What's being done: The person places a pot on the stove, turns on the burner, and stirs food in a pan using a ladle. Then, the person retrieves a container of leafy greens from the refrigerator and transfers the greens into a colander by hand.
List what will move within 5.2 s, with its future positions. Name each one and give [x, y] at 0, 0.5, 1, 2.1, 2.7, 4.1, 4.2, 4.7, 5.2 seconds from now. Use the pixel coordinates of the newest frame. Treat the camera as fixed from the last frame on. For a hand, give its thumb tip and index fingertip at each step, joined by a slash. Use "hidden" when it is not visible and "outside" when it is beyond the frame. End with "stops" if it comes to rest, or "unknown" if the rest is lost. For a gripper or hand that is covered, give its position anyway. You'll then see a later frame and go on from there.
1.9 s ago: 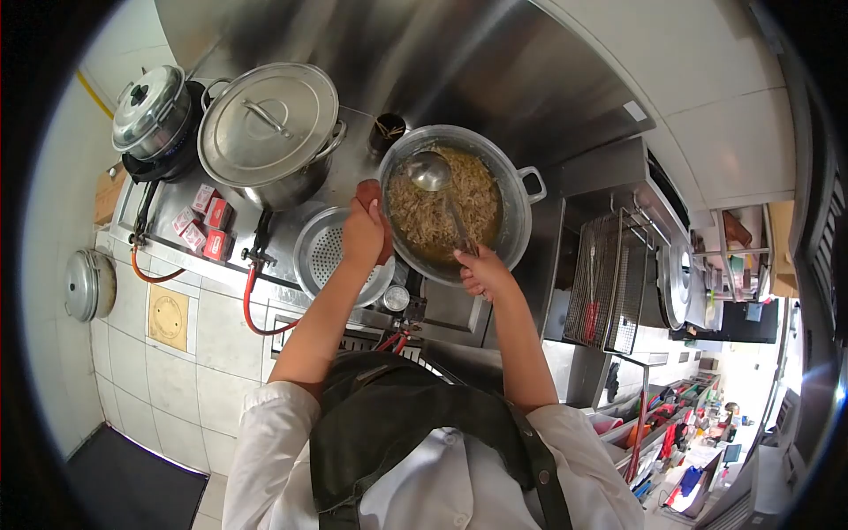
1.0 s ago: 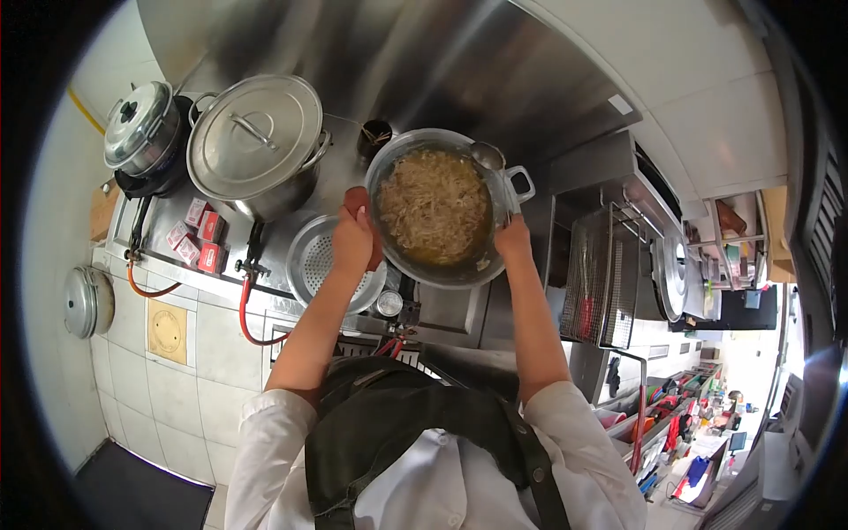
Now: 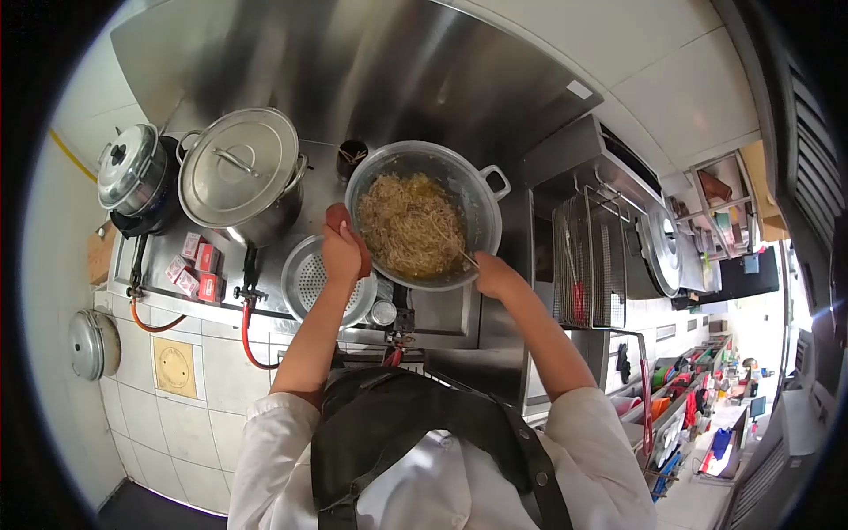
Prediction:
metal ladle: [462, 253] [488, 270] [450, 219] [469, 208] [451, 237] [454, 238] [459, 236] [438, 231] [463, 250]
reddish-brown pot holder cloth: [347, 233] [349, 238] [353, 239] [356, 242] [356, 243] [357, 247] [353, 250] [355, 243] [353, 240]
left hand: [345, 222]/[334, 226] [348, 227]/[336, 229] [352, 227]/[342, 224] [354, 229]/[336, 230] [353, 227]/[335, 226] [360, 230]/[352, 219] [352, 230]/[345, 220] [353, 230]/[337, 228] [350, 229]/[334, 227]
right hand: [481, 276]/[474, 255] [528, 313]/[527, 299] [462, 256]/[472, 241] [475, 254]/[487, 244] [461, 252]/[475, 255] [466, 278]/[471, 268] [477, 276]/[480, 267] [456, 275]/[464, 259] [478, 299]/[484, 288]

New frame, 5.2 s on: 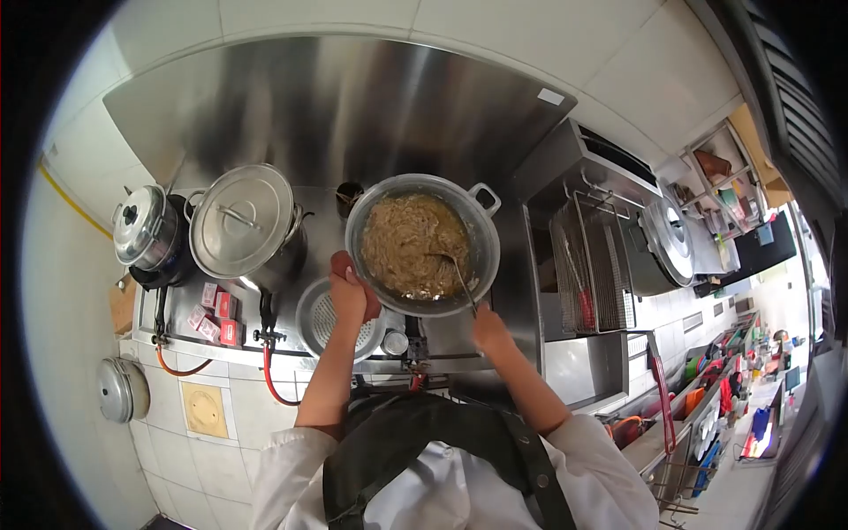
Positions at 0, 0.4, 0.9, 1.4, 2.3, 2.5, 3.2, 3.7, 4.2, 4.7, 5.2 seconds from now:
metal ladle: [460, 274] [468, 288] [433, 282] [450, 267] [446, 264] [469, 258] [445, 274] [455, 277] [467, 281] [471, 298] [479, 234]
left hand: [351, 268]/[336, 268] [350, 269]/[338, 271] [349, 270]/[337, 274] [348, 269]/[339, 275] [349, 270]/[337, 271] [348, 270]/[337, 271] [349, 270]/[337, 273] [358, 269]/[353, 259] [358, 267]/[346, 265] [359, 266]/[346, 267] [351, 268]/[338, 268]
right hand: [479, 319]/[485, 308] [509, 337]/[509, 321] [467, 330]/[467, 312] [492, 319]/[493, 303] [480, 299]/[480, 276] [507, 298]/[508, 277] [456, 285]/[457, 277] [443, 310]/[444, 310] [474, 327]/[476, 324] [495, 342]/[497, 333] [492, 280]/[503, 273]

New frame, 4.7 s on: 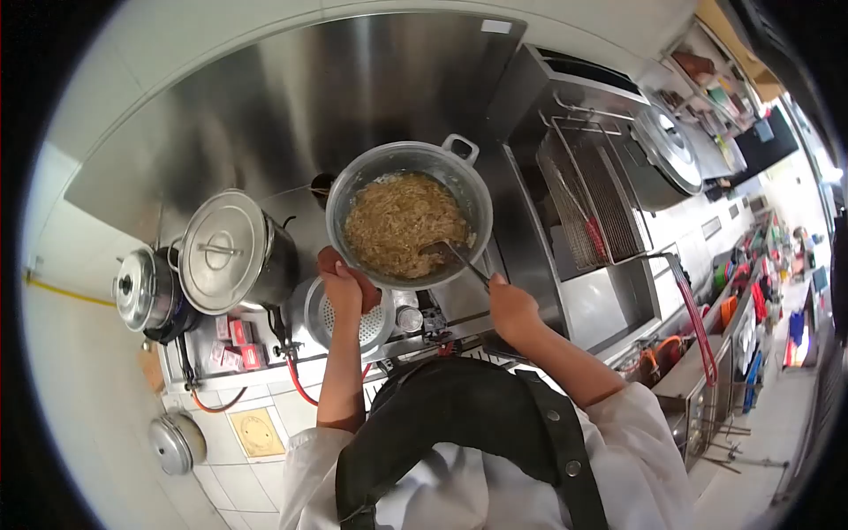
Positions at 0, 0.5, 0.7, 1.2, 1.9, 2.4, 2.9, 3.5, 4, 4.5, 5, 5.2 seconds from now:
metal ladle: [461, 258] [457, 189] [433, 167] [386, 196] [429, 255] [498, 238] [492, 255] [463, 268] [454, 220] [416, 196] [428, 239] [433, 238]
reddish-brown pot holder cloth: [350, 276] [342, 273] [337, 271] [338, 271] [345, 273] [345, 275] [350, 281] [351, 281] [345, 276] [335, 274] stops
left hand: [342, 259]/[331, 262] [335, 263]/[324, 266] [332, 263]/[320, 267] [333, 263]/[323, 267] [338, 264]/[325, 268] [336, 266]/[324, 262] [340, 262]/[329, 262] [341, 261]/[329, 259] [336, 264]/[324, 266] [330, 267]/[322, 273] stops
right hand: [498, 299]/[499, 289] [480, 234]/[490, 222] [445, 199]/[459, 188] [403, 232]/[412, 216] [487, 273]/[482, 265] [543, 259]/[545, 252] [540, 292]/[540, 283] [508, 306]/[512, 299] [477, 261]/[485, 257] [436, 223]/[445, 231] [434, 254]/[448, 255] [440, 252]/[455, 253]

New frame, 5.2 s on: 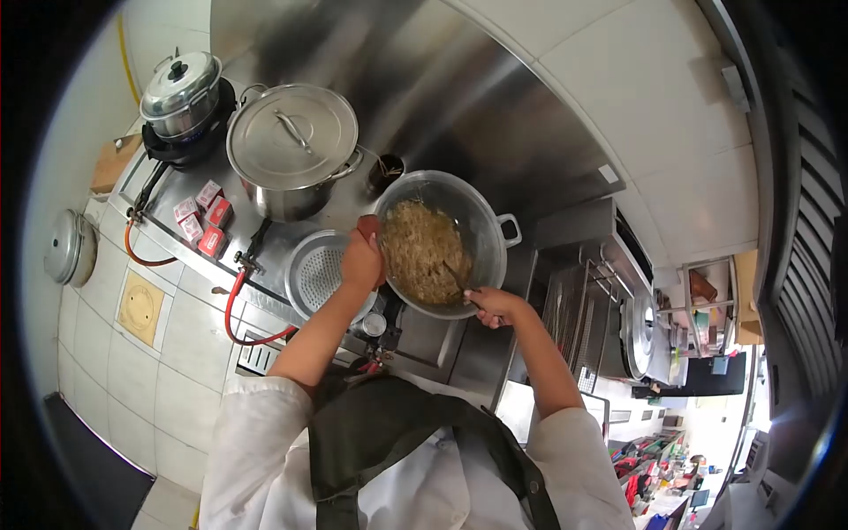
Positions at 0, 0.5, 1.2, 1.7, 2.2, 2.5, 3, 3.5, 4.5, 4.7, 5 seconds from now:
metal ladle: [456, 278] [469, 286] [447, 250] [473, 266] [476, 279] [464, 280] [456, 300] stops
reddish-brown pot holder cloth: [371, 240] [374, 245] [376, 248] [374, 253] [355, 278] [345, 314] [387, 339] [408, 426] [457, 423] [437, 379] [423, 366]
left hand: [374, 236]/[361, 237] [376, 239]/[365, 238] [379, 236]/[366, 234] [374, 241]/[363, 238] [356, 268]/[348, 255] [348, 305]/[344, 298] [384, 338]/[380, 335] [404, 424]/[407, 417] [453, 430]/[454, 417] [433, 399]/[438, 378] [424, 387]/[422, 363]
right hand: [468, 294]/[470, 302] [491, 335]/[505, 327] [459, 284]/[470, 286] [481, 302]/[493, 301] [482, 320]/[491, 319] [466, 321]/[475, 319] [470, 347]/[489, 340] [406, 439]/[417, 426] [427, 501]/[439, 498] [416, 509]/[427, 507] [409, 525]/[413, 524]

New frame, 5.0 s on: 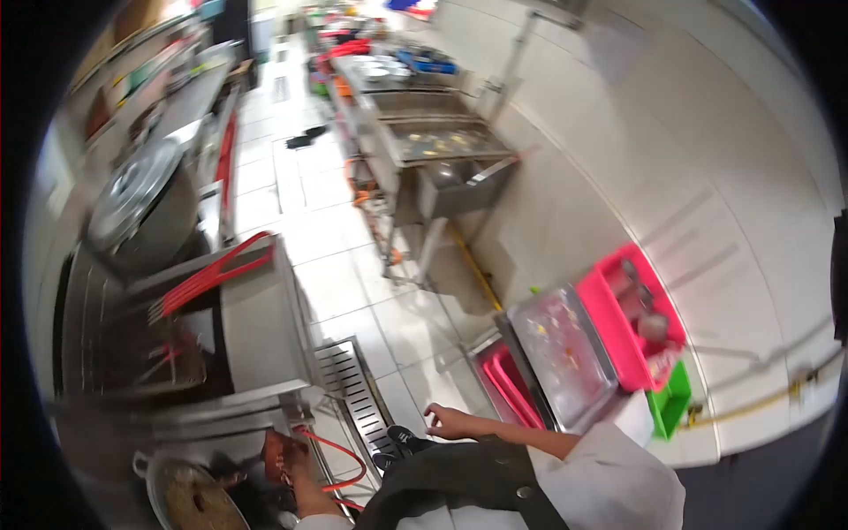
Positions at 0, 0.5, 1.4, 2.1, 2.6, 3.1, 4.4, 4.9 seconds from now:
left hand: [294, 442]/[278, 453] [299, 438]/[290, 440] [318, 304]/[307, 313] [273, 190]/[271, 197] [244, 125]/[243, 129] [201, 87]/[194, 89] [216, 63]/[212, 63] [188, 33]/[185, 32]
right hand: [427, 433]/[426, 416] [426, 442]/[425, 430] [359, 229]/[363, 229] [310, 139]/[314, 141] [296, 102]/[300, 105] [261, 85]/[263, 88] [264, 54]/[265, 55] [262, 52]/[263, 53]

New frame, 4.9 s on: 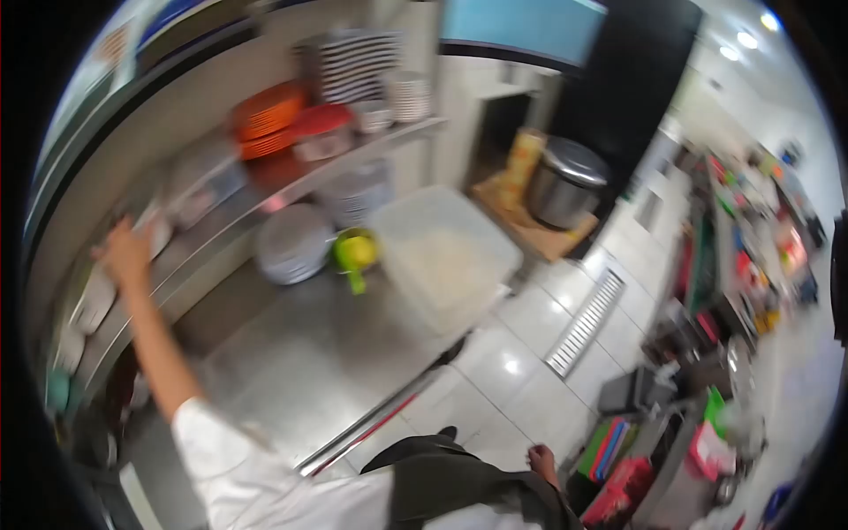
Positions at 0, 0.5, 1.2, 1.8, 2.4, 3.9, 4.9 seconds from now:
white plastic colander: [150, 233] [452, 237] [680, 267] [721, 252] [737, 269] [736, 279] [736, 279]
glass refrigerator door: [672, 183] [672, 183] [672, 183] [672, 183] [639, 135] [697, 184] [674, 191]
left hand: [146, 223]/[122, 222] [332, 220]/[305, 216] [702, 267]/[702, 262] [684, 158]/[680, 148] [661, 139]/[656, 133] [707, 209]/[704, 209] [651, 183]/[646, 176]
right hand: [530, 450]/[530, 452] [564, 392]/[565, 390] [700, 277]/[689, 281] [728, 253]/[727, 253] [743, 265]/[749, 267] [717, 194]/[715, 194] [666, 215]/[664, 214]

